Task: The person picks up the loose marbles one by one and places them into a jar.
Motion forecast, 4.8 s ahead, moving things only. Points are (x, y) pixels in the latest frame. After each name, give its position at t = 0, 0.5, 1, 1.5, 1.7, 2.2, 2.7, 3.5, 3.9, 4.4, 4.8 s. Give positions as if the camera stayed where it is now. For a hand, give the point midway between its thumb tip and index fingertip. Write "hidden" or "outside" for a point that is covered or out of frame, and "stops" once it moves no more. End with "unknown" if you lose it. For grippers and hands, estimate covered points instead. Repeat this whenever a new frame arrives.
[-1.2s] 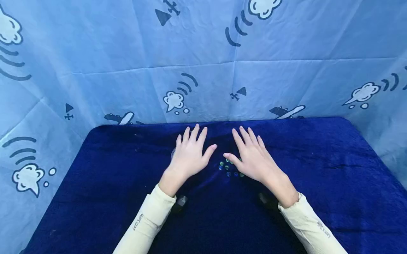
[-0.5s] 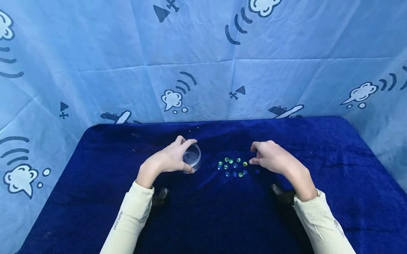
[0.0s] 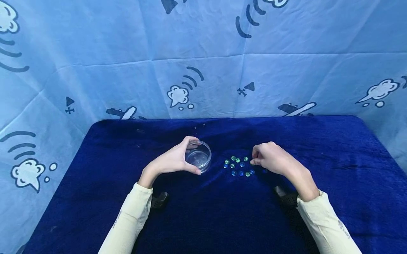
blue glass marble: (252, 171) (252, 171) (252, 171) (247, 173) (241, 174) (236, 159) (216, 150) (204, 151) stops
right hand: (258, 162) (257, 163) (255, 164) (255, 174) (250, 175) (244, 161) (224, 150) (213, 150) stops

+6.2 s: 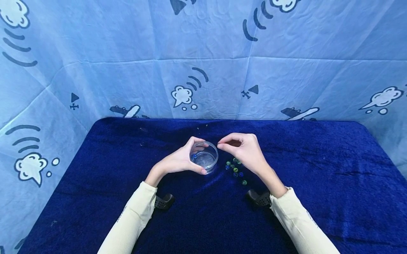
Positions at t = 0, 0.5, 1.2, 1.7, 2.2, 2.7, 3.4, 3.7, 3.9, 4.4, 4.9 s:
right hand: (226, 145) (235, 138) (240, 135) (243, 135) (244, 135) (246, 137) (246, 139) (246, 140) (246, 141) (248, 143) (249, 146)

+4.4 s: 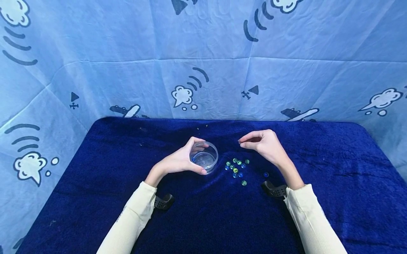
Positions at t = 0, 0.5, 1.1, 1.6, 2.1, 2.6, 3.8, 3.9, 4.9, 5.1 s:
green glass marble: (247, 162) (247, 162) (247, 162) (247, 162) (247, 162) (247, 163) (239, 147) (239, 147) (222, 146) (219, 148)
right hand: (248, 143) (249, 147) (250, 154) (252, 159) (255, 162) (254, 164) (247, 147) (247, 147) (231, 145) (227, 148)

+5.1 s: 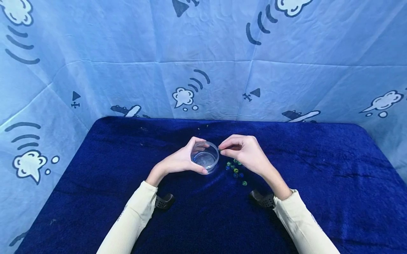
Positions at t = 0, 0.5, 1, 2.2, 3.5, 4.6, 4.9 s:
green glass marble: (220, 150) (214, 153) (213, 152) hidden (212, 153) stops

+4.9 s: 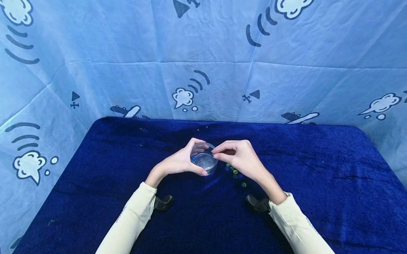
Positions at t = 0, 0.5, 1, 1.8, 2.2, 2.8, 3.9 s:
right hand: (221, 154) (221, 154) (222, 154) (224, 153) (227, 150) (235, 147) (242, 153)

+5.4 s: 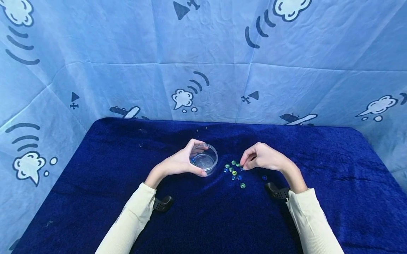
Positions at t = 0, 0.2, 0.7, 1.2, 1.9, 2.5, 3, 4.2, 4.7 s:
blue glass marble: (242, 169) (242, 169) (241, 170) (238, 161) (233, 154) (223, 152) (217, 154) (213, 155) (213, 155)
right hand: (251, 168) (251, 169) (249, 171) (246, 162) (241, 154) (232, 151) (225, 154) (222, 155) (222, 156)

